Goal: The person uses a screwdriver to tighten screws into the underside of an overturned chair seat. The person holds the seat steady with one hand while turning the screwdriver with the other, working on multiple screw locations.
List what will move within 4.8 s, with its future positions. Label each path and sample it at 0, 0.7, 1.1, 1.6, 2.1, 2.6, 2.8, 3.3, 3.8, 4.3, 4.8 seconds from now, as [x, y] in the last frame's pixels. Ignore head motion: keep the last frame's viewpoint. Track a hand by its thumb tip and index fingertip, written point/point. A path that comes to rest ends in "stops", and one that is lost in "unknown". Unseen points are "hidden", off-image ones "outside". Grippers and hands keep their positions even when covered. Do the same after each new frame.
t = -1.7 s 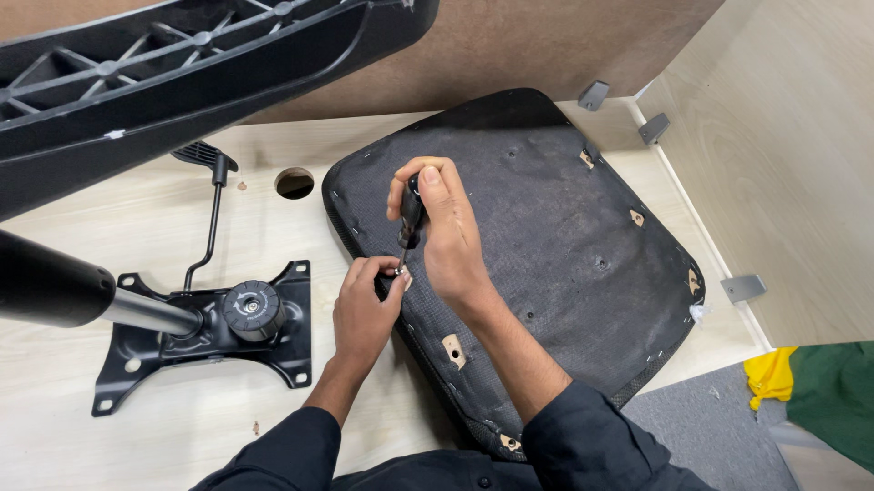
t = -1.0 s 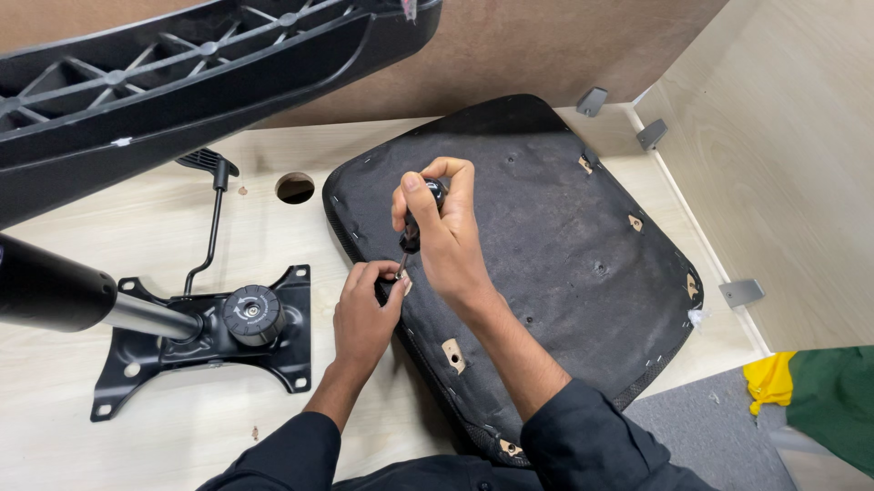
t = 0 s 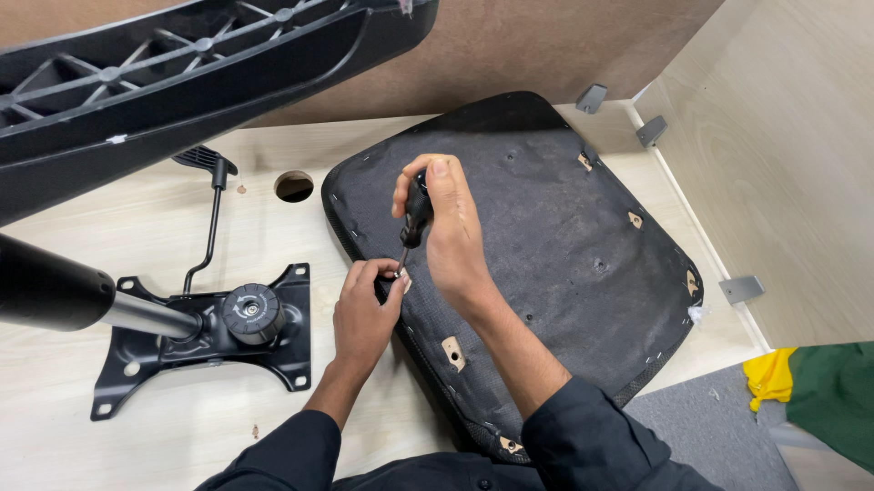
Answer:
right hand: [440, 166]/[406, 181] [430, 170]/[423, 177] [431, 167]/[396, 183] [433, 164]/[400, 180] [422, 166]/[411, 174] [421, 171]/[420, 177] [420, 167]/[408, 182] [421, 166]/[421, 177] [429, 167]/[391, 185] [430, 174]/[393, 191] [415, 179]/[411, 188]

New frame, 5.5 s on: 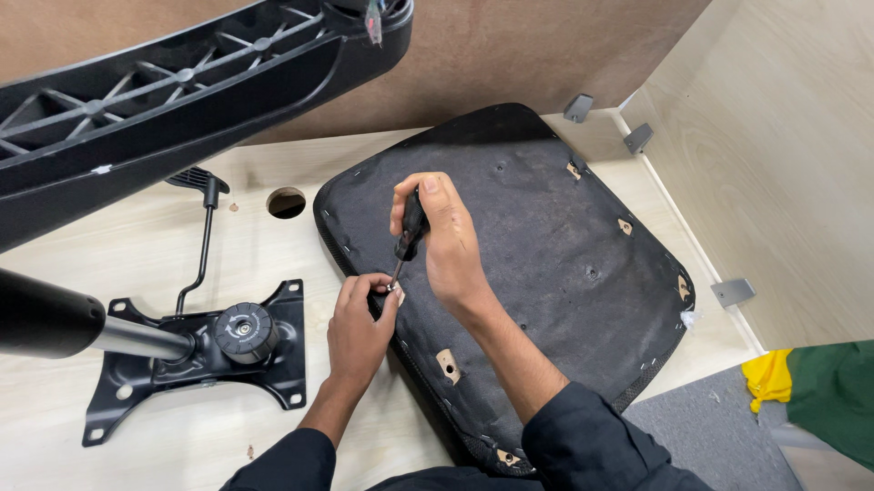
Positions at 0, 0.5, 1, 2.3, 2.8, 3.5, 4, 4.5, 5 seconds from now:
black-handled screwdriver: [410, 235] [389, 243] [386, 241] [382, 246] [387, 239] [381, 243] [375, 241] [385, 238] [387, 238]
right hand: [432, 179]/[400, 194] [390, 192]/[381, 200] [381, 193]/[384, 192] [372, 196]/[375, 195] [391, 184]/[372, 198] [382, 192]/[375, 201] [382, 187]/[356, 212] [390, 178]/[380, 194] [393, 180]/[393, 190]

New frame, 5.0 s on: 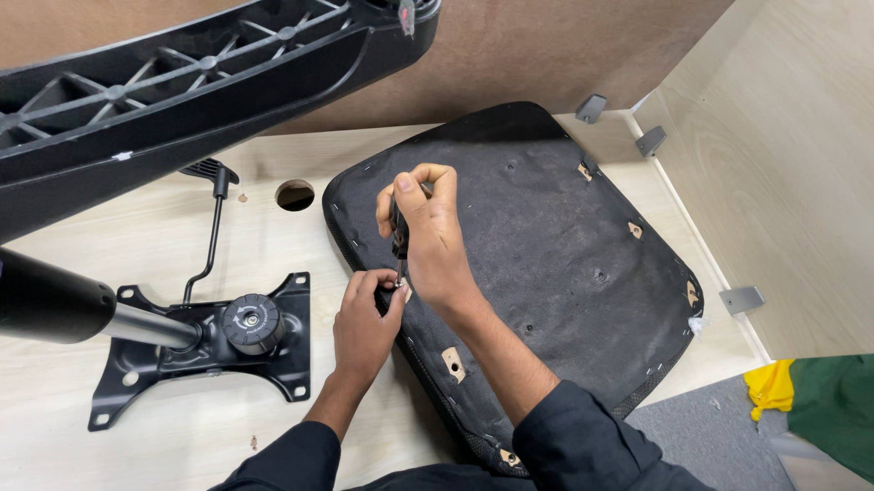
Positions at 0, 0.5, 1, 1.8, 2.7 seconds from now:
right hand: [407, 176]/[405, 186] [414, 179]/[391, 197] [402, 180]/[370, 200] [400, 179]/[388, 192] [396, 174]/[391, 184]

